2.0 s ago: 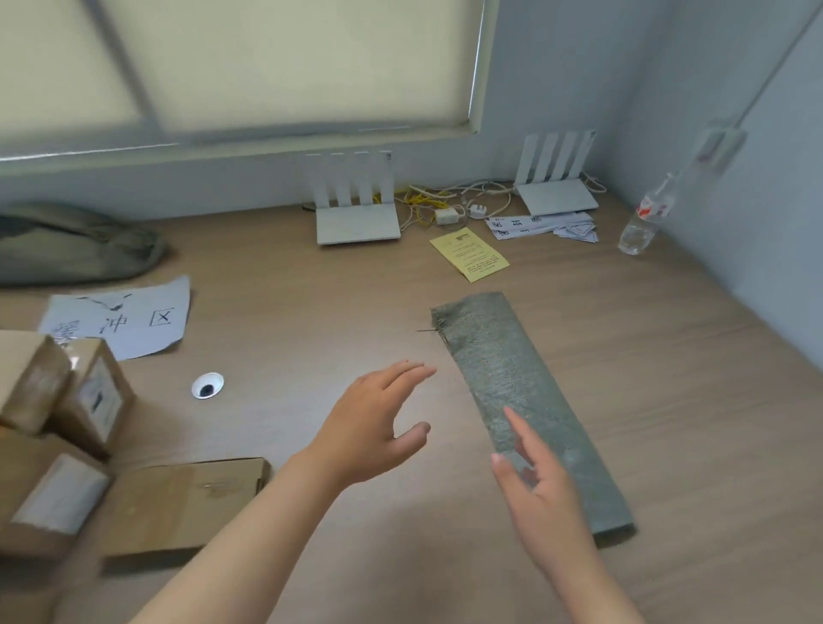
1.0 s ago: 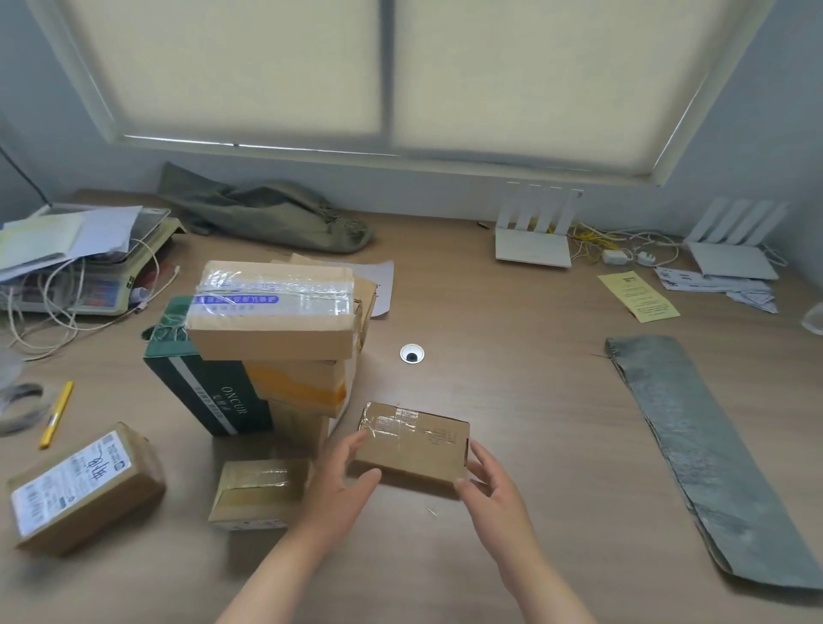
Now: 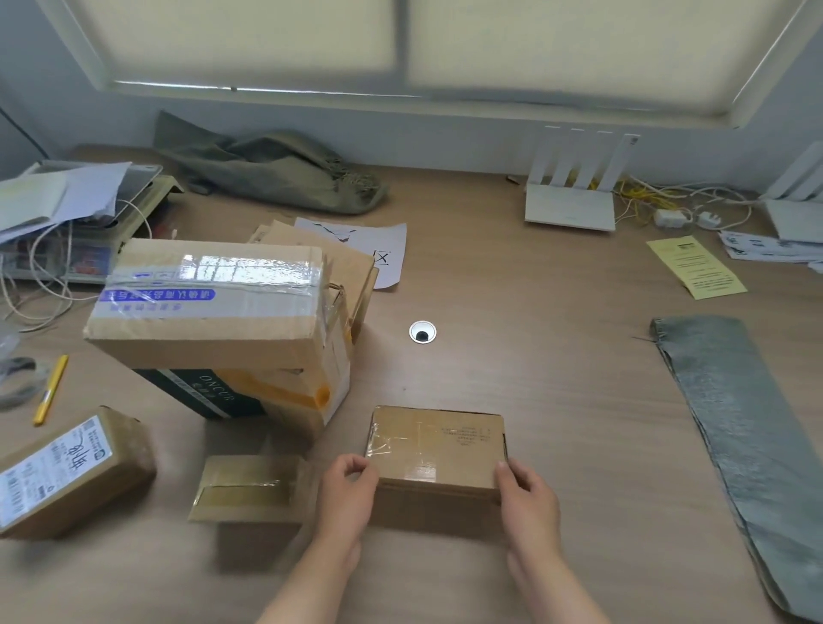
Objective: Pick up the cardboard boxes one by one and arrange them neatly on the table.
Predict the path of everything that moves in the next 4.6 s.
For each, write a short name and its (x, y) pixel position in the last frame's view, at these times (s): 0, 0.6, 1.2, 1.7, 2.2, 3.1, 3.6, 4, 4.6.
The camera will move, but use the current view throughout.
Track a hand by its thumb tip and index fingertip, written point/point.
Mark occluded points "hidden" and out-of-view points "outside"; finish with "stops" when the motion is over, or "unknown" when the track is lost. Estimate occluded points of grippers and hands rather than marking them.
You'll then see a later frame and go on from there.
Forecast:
flat brown cardboard box: (436, 450) (497, 435) (531, 476) (571, 467) (608, 424) (612, 368) (621, 359) stops
left hand: (374, 474)/(375, 469) (412, 449)/(440, 445) (438, 470)/(436, 422) (537, 516)/(486, 435) (633, 471)/(585, 427) (625, 410)/(599, 354) (623, 390)/(594, 334) (582, 364)/(553, 302) (137, 357)/(85, 189)
right hand: (498, 467)/(498, 462) (600, 468)/(596, 434) (668, 473)/(640, 458) (671, 453)/(676, 455) (656, 451)/(666, 401) (637, 411)/(642, 366) (635, 388)/(646, 351) (630, 353)/(646, 310) (369, 320)/(372, 240)

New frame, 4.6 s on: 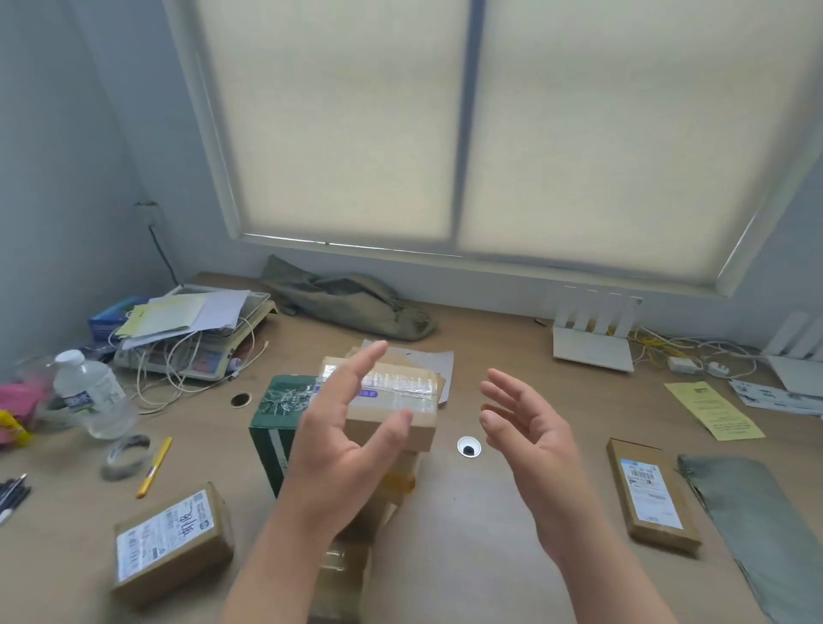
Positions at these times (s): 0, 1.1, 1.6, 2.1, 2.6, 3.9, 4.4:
small box with purple-printed tape: (379, 401) (501, 412) (594, 447) (666, 506) (724, 617) (697, 584) (704, 580)
left hand: (408, 417)/(391, 345) (433, 434)/(435, 394) (538, 462)/(540, 434) (653, 536)/(601, 457) outside/(711, 570) (723, 592)/(665, 565) (680, 534)/(644, 482)
right hand: (482, 416)/(486, 372) (569, 448)/(563, 413) (686, 488)/(682, 446) (758, 511)/(750, 488) outside/(743, 577) (727, 594)/(724, 564) (713, 534)/(709, 503)

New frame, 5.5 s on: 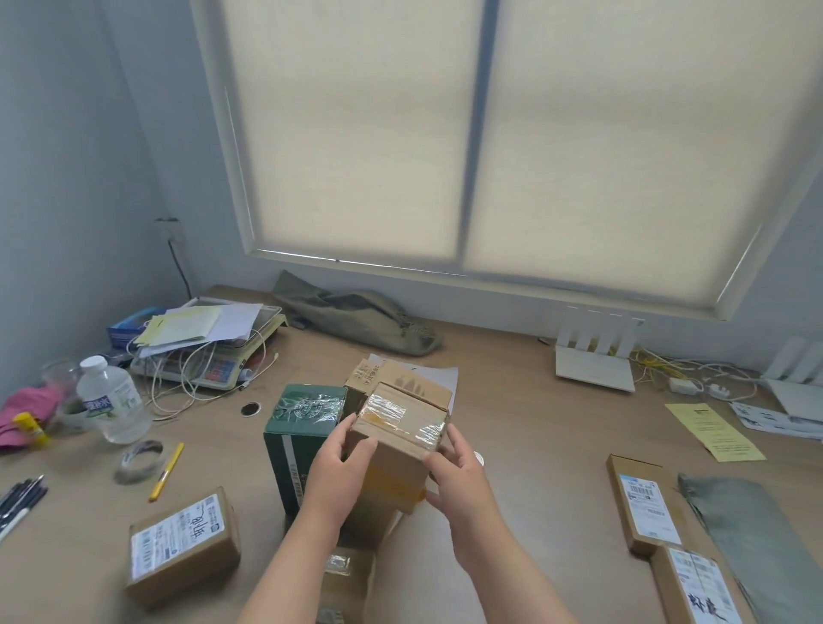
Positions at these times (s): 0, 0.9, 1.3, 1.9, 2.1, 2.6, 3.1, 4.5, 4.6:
cardboard box with orange tape: (399, 441) (502, 508) (539, 562) (587, 564) (586, 547) (600, 545) (589, 498) (597, 469) (597, 469)
left hand: (374, 433)/(360, 410) (484, 517)/(465, 483) (521, 523)/(496, 499) (588, 604)/(545, 530) (622, 603)/(552, 553) (627, 589)/(574, 541) (604, 532)/(579, 500) (546, 468)/(523, 435) (518, 459)/(493, 421)
right hand: (421, 455)/(425, 419) (548, 522)/(546, 511) (609, 565)/(591, 524) (675, 572)/(658, 557) (648, 572)/(639, 553) (638, 568)/(637, 537) (619, 526)/(625, 496) (542, 456)/(546, 436) (513, 446)/(517, 426)

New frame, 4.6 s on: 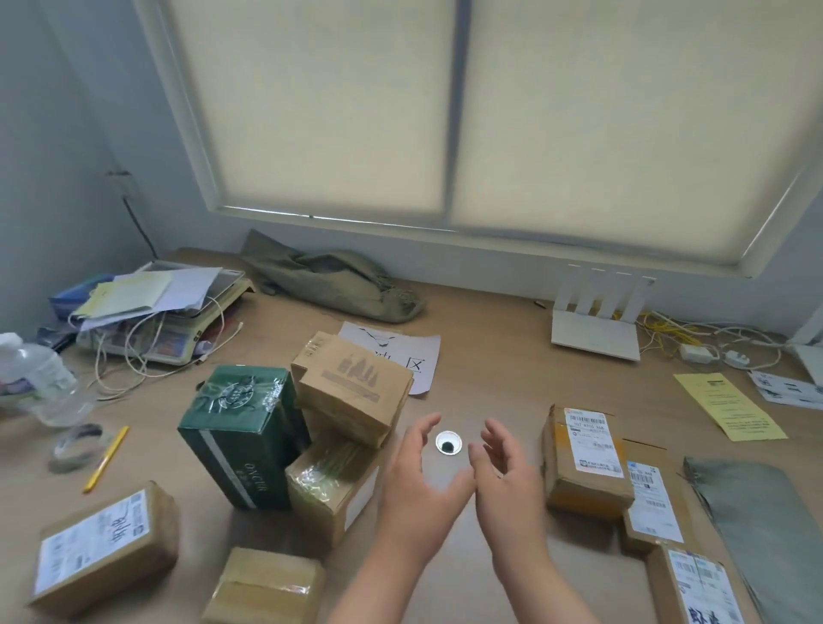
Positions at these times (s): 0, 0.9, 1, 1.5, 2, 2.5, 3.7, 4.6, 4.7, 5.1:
cardboard box with bottle print: (354, 387) (361, 402) (374, 415) (475, 513) (532, 550) outside (603, 574) (599, 556) stops
left hand: (474, 468)/(447, 416) (321, 432)/(291, 383) (321, 446)/(305, 403) (377, 515)/(396, 500) (442, 584)/(456, 546) outside/(532, 621) (612, 615)/(610, 576) (555, 590)/(528, 531) (517, 589)/(501, 535) (348, 517)/(342, 477)
right hand: (473, 445)/(482, 418) (383, 434)/(380, 414) (400, 455)/(413, 426) (566, 542)/(544, 540) (624, 617)/(621, 588) outside/(706, 584) (626, 619)/(653, 577) (608, 575)/(621, 541) (565, 577)/(577, 542) (387, 524)/(405, 484)

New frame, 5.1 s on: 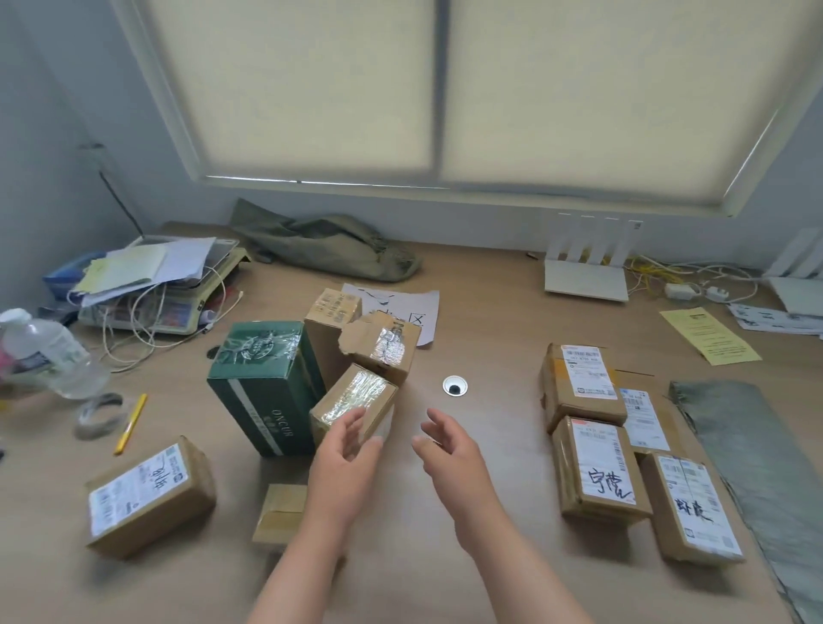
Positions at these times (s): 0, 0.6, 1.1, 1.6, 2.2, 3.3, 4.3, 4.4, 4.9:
larger box with yellowish tape and white label: (355, 408) (356, 423) (404, 463) (482, 478) (589, 562) outside (725, 622) stops
left hand: (378, 439)/(370, 407) (330, 434)/(315, 406) (368, 458)/(361, 457) (456, 495)/(444, 502) (594, 589)/(578, 553) outside/(705, 622) (530, 561)/(524, 525) (471, 549)/(465, 515) (276, 514)/(270, 486)
right hand: (415, 441)/(426, 409) (349, 435)/(353, 415) (435, 456)/(421, 479) (516, 493)/(535, 470) (632, 607)/(651, 581) outside (595, 564)/(587, 533) (527, 557)/(520, 528) (331, 542)/(329, 513)

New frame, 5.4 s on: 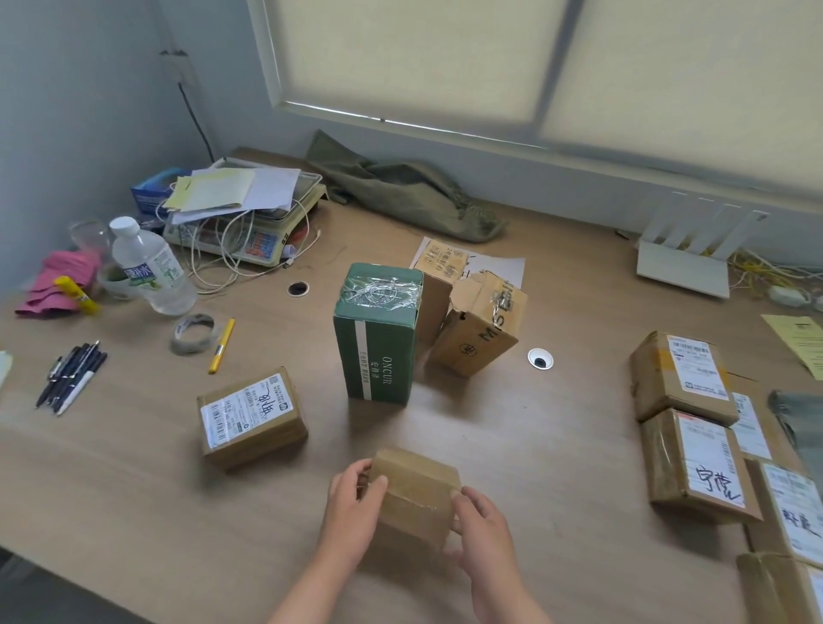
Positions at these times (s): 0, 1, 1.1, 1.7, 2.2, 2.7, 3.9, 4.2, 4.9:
small tape-wrapped cardboard box: (413, 497) (603, 488) (613, 484) (666, 521) (718, 569) (715, 574) (723, 556) stops
left hand: (382, 481)/(380, 466) (579, 487)/(569, 467) (573, 499)/(582, 463) (687, 562)/(645, 490) (738, 617)/(707, 551) (735, 623)/(721, 570) (576, 465)/(552, 430) (460, 386)/(446, 351) (345, 316)/(356, 305)
right hand: (452, 496)/(451, 488) (677, 539)/(670, 495) (695, 537)/(692, 502) (727, 533)/(743, 499) (764, 608)/(766, 571) outside/(748, 599) (613, 485)/(601, 483) (503, 397)/(504, 393) (404, 320)/(396, 318)

